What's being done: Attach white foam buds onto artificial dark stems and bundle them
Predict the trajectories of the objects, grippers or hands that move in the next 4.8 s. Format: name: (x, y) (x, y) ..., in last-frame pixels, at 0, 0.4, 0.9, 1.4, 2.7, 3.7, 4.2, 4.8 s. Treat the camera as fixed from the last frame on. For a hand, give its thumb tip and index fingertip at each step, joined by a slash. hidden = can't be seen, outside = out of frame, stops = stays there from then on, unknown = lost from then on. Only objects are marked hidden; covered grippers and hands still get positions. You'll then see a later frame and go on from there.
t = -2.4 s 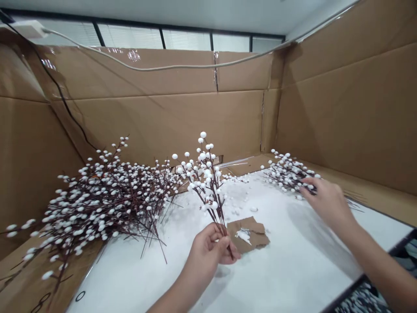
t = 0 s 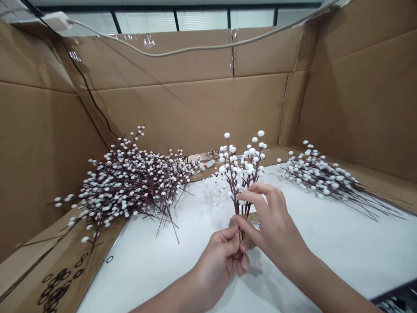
bundle of white-bud stems: (242, 184) (239, 183) (257, 182) (232, 175) (209, 191) (220, 177) (239, 177) (214, 174)
left hand: (250, 236)/(245, 245) (242, 223)/(239, 237) (251, 241)/(249, 264) (247, 229)/(240, 239) (237, 225)/(236, 232) (247, 229)/(245, 248) (261, 245)/(255, 259) (236, 218)/(232, 232)
right hand: (243, 212)/(239, 199) (241, 205)/(242, 190) (253, 216)/(265, 196) (369, 179)/(364, 179) (241, 244)/(238, 254) (249, 253)/(245, 261) (260, 275)/(248, 274) (339, 192)/(337, 199)

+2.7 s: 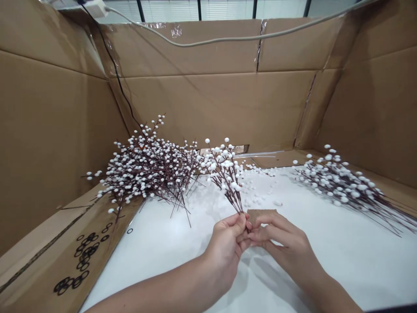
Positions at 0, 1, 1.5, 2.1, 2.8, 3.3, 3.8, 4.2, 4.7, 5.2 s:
bundle of white-bud stems: (227, 181) (241, 169) (262, 170) (234, 166) (242, 170) (254, 178) (261, 178) (270, 180) (248, 162) (245, 162)
dark stem with white buds: hidden hidden hidden (344, 188) (298, 178) (275, 175) (285, 173) (280, 176) hidden hidden
left hand: (253, 216)/(251, 222) (268, 218)/(261, 236) (283, 233)/(273, 247) (253, 209)/(247, 221) (260, 216)/(258, 229) (266, 223)/(264, 242) (275, 234)/(270, 249) (284, 239)/(273, 258) (259, 216)/(256, 232) (255, 213)/(251, 231)
right hand: (256, 233)/(252, 242) (264, 242)/(259, 248) (279, 260)/(265, 259) (361, 201)/(357, 208) (286, 211)/(285, 215) (265, 203)/(268, 211) (273, 208)/(277, 219) (273, 214)/(283, 225) (340, 205)/(342, 208) (377, 201)/(365, 198)

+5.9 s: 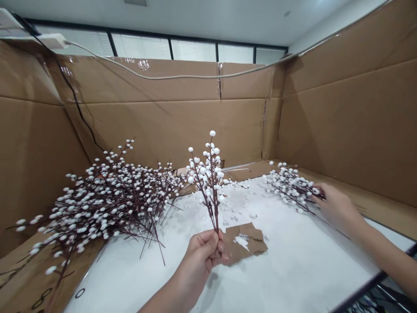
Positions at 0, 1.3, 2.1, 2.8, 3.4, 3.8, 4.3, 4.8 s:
bundle of white-bud stems: (208, 183) (209, 181) (224, 196) (226, 197) (224, 195) (222, 192) (225, 189) (215, 183)
dark stem with white buds: (305, 189) (327, 158) (250, 192) (249, 188) (248, 182) (242, 185) hidden hidden
left hand: (223, 233)/(223, 245) (223, 230)/(224, 248) (235, 241)/(232, 263) (235, 240)/(235, 260) (237, 242)/(240, 256) (240, 248)/(244, 267) (249, 249)/(246, 265) (231, 231)/(232, 241)
right hand: (313, 194)/(313, 190) (313, 169)/(314, 174) (241, 208)/(248, 216) (241, 198)/(247, 207) (239, 194)/(246, 205) (237, 195)/(248, 206) (227, 194)/(237, 202) (301, 207)/(303, 210)

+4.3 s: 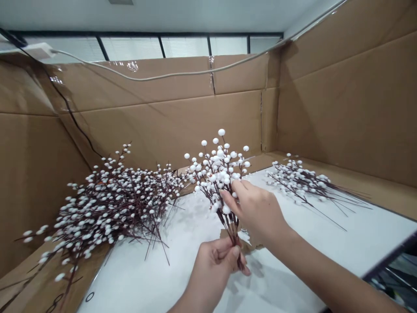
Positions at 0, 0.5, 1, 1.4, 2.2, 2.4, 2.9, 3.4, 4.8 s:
bundle of white-bud stems: (222, 187) (211, 181) (215, 183) (225, 188) (226, 193) (225, 192) (225, 192) (225, 187) (238, 185)
dark stem with white buds: hidden (299, 190) (301, 188) (248, 188) (246, 180) (241, 181) hidden hidden hidden
left hand: (248, 245)/(247, 262) (229, 229)/(231, 238) (232, 233)/(237, 245) (242, 245)/(246, 264) (243, 243)/(246, 264) (245, 247)/(247, 266) (242, 246)/(243, 260) (242, 250)/(247, 266) (245, 252)/(253, 268)
right hand: (224, 191)/(235, 199) (303, 198)/(305, 201) (276, 211)/(280, 212) (240, 221)/(243, 225) (241, 214)/(244, 222) (240, 215)/(245, 209) (246, 232)/(244, 236) (240, 243)/(234, 238) (242, 247)/(246, 255)

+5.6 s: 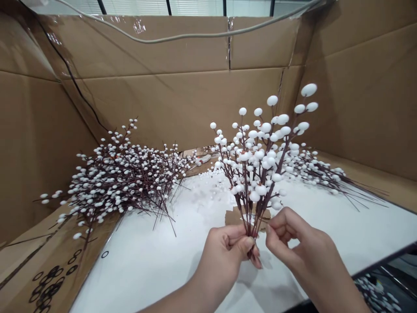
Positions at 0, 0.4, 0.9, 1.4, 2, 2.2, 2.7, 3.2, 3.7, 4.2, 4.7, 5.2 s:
bundle of white-bud stems: (255, 172) (259, 170) (260, 169) (238, 166) (229, 172) (226, 171) (226, 168) (222, 169) (216, 169) (220, 178) (215, 175) (227, 174)
dark stem with white buds: hidden hidden hidden hidden hidden hidden (318, 170) (315, 161) (288, 164) (251, 172) (252, 166) hidden
left hand: (266, 236)/(265, 250) (267, 238)/(266, 250) (258, 242)/(257, 259) (261, 232)/(251, 248) (251, 227)/(245, 245) (246, 219)/(240, 238) (247, 221)/(242, 238) (246, 219)/(243, 237) (242, 216)/(241, 232) (247, 222)/(245, 233) (249, 222)/(244, 224) (263, 237)/(252, 242)
right hand: (267, 233)/(271, 238) (258, 228)/(248, 227) (254, 218)/(236, 221) (242, 213)/(233, 221) (289, 199)/(281, 199) (341, 182)/(344, 186) (343, 184)/(343, 190) (339, 175)/(352, 183) (276, 202)/(275, 211) (238, 211)/(245, 217) (238, 209)/(240, 214) (248, 217)/(250, 225)

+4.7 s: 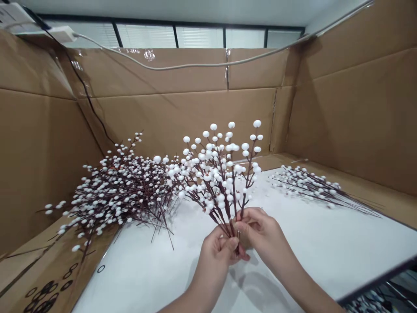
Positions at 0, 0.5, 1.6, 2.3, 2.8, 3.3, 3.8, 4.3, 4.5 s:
bundle of white-bud stems: (214, 187) (225, 186) (218, 180) (219, 181) (214, 182) (210, 184) (211, 181) (224, 186) (217, 179)
dark stem with white buds: hidden hidden (322, 187) (332, 194) (343, 162) (253, 181) (244, 182) hidden hidden
left hand: (245, 234)/(241, 236) (258, 248)/(249, 255) (243, 232)/(240, 248) (244, 234)/(240, 249) (241, 229)/(236, 243) (242, 229)/(238, 238) (241, 232)/(238, 232) (251, 247)/(240, 255) (249, 240)/(238, 248)
right hand: (235, 221)/(238, 226) (245, 229)/(247, 237) (354, 199)/(346, 204) (361, 209)/(352, 212) (347, 190)/(353, 200) (244, 212)/(243, 218) (236, 210)/(235, 216) (240, 218)/(242, 228) (241, 218)/(244, 229)

